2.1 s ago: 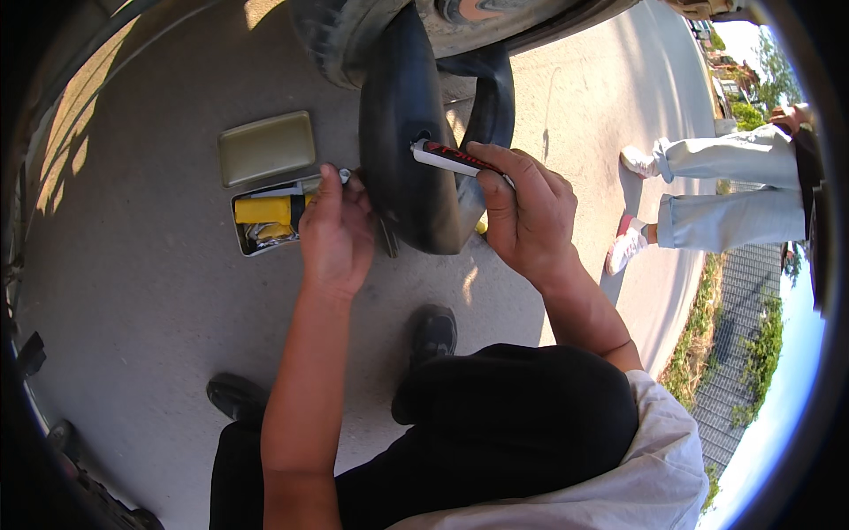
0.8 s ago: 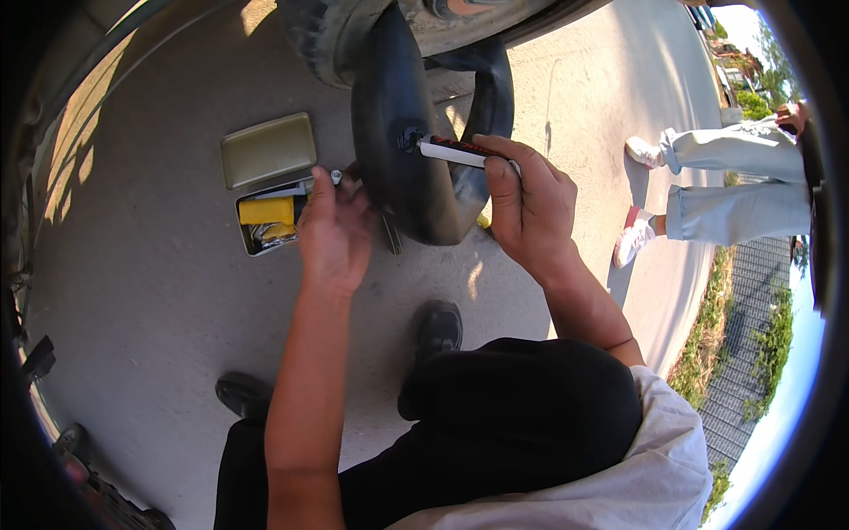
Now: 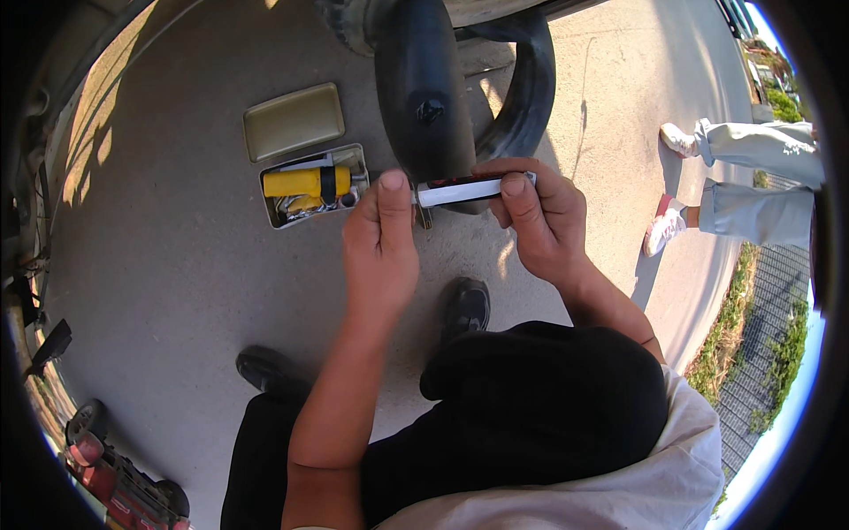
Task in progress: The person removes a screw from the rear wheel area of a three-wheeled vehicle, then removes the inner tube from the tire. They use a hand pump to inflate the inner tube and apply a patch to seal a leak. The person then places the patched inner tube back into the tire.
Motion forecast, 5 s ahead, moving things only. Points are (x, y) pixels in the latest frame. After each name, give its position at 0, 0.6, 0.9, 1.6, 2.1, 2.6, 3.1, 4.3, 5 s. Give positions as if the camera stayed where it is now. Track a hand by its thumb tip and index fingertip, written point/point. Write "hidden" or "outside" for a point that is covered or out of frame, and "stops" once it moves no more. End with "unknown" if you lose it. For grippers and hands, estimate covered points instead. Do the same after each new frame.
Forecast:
red and white glue tube: (472, 189) (425, 244) (337, 218) (318, 161) stops
small glue tube cap: (413, 197) (392, 246) hidden hidden hidden hidden hidden hidden hidden
black rubber inner tube: (427, 103) (427, 103) (427, 103) (427, 103) (425, 109) (421, 87) (435, 68) (429, 92) (423, 84)
left hand: (393, 174)/(407, 212) (398, 248)/(382, 246) (307, 229)/(302, 226) (289, 172)/(280, 171) (446, 169)/(409, 117) (463, 162)/(404, 105) (475, 156)/(406, 92) (448, 178)/(383, 115) (452, 174)/(390, 115)
right hand: (511, 169)/(478, 173) (442, 221)/(436, 244) (388, 230)/(373, 263) (403, 240)/(385, 264) (477, 175)/(481, 139) (482, 165)/(506, 106) (525, 163)/(549, 93) (452, 169)/(467, 114) (452, 165)/(473, 101)

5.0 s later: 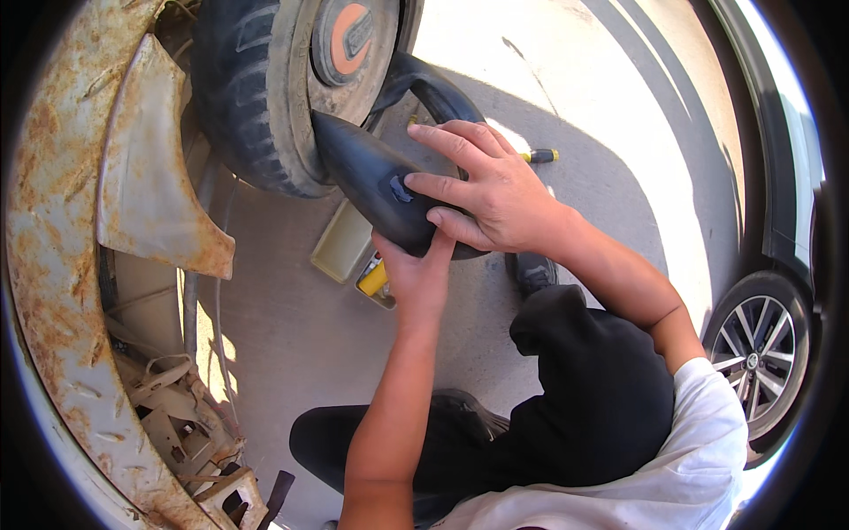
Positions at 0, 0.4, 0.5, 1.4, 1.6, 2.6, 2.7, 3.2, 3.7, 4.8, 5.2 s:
right hand: (436, 222)/(413, 186) (435, 215)/(414, 180) (436, 215)/(415, 180) (434, 227)/(412, 196) (432, 223)/(408, 191) (446, 228)/(418, 197) (449, 224)/(419, 198) (450, 212)/(423, 186) (436, 203)/(411, 183) (437, 199)/(407, 175) (437, 207)/(409, 182)

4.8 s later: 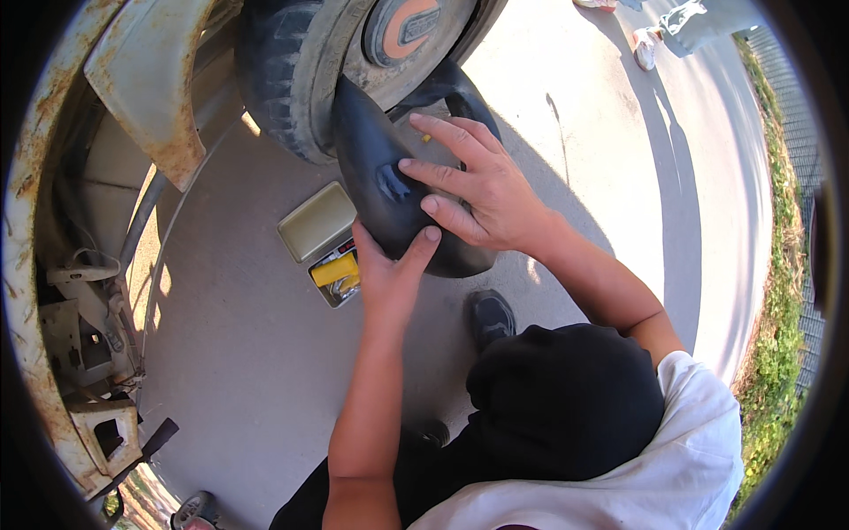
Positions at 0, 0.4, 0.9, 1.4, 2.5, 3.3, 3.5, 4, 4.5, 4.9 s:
black rubber inner tube: (387, 176) (388, 177) (387, 176) (385, 177) (381, 177) (394, 195) stops
left hand: (432, 226)/(381, 197) (432, 227)/(382, 199) (432, 228)/(382, 199) (433, 229)/(384, 201) (433, 228)/(385, 203) (448, 221)/(396, 200) (445, 224)/(394, 203) (340, 284)/(335, 285) (353, 287)/(342, 284) (346, 281)/(342, 277)
right hand: (429, 210)/(411, 174) (426, 219)/(409, 182) (419, 220)/(406, 183) (429, 229)/(412, 192) (426, 227)/(412, 187) (482, 264)/(470, 225) (486, 276)/(478, 243) (459, 310)/(465, 306) (419, 304)/(435, 308) (416, 299)/(429, 301)

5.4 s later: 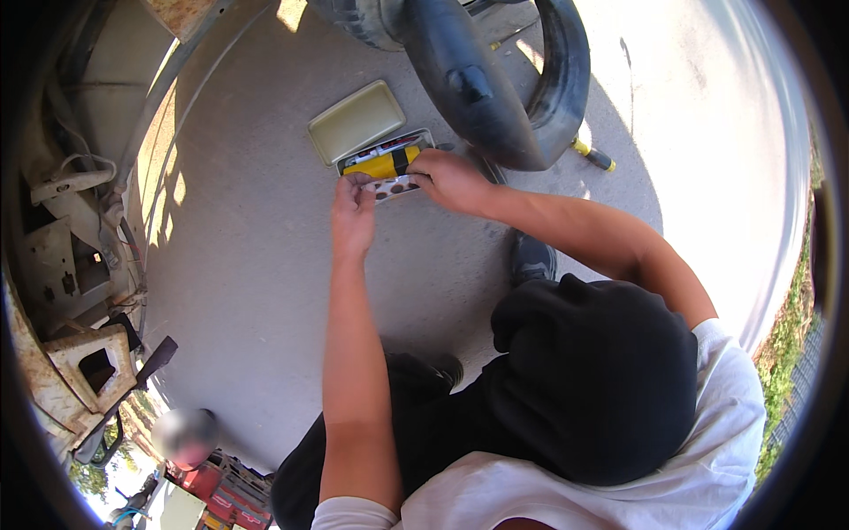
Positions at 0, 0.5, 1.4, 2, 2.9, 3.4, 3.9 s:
round tire patch on foil backing: (393, 188) (401, 179) (391, 178) (396, 179) hidden hidden (435, 192)
left hand: (372, 183)/(370, 177) (400, 180)/(394, 177) (398, 181)/(390, 175) (410, 185)/(400, 172) (404, 189)/(401, 177) (421, 190)/(413, 187) (415, 186)/(421, 166)
right hand: (413, 182)/(410, 170) (410, 182)/(408, 175) (411, 180)/(411, 175) (412, 172)/(413, 167) (445, 196)/(431, 178) (454, 194)/(443, 178) (441, 190)/(437, 187)

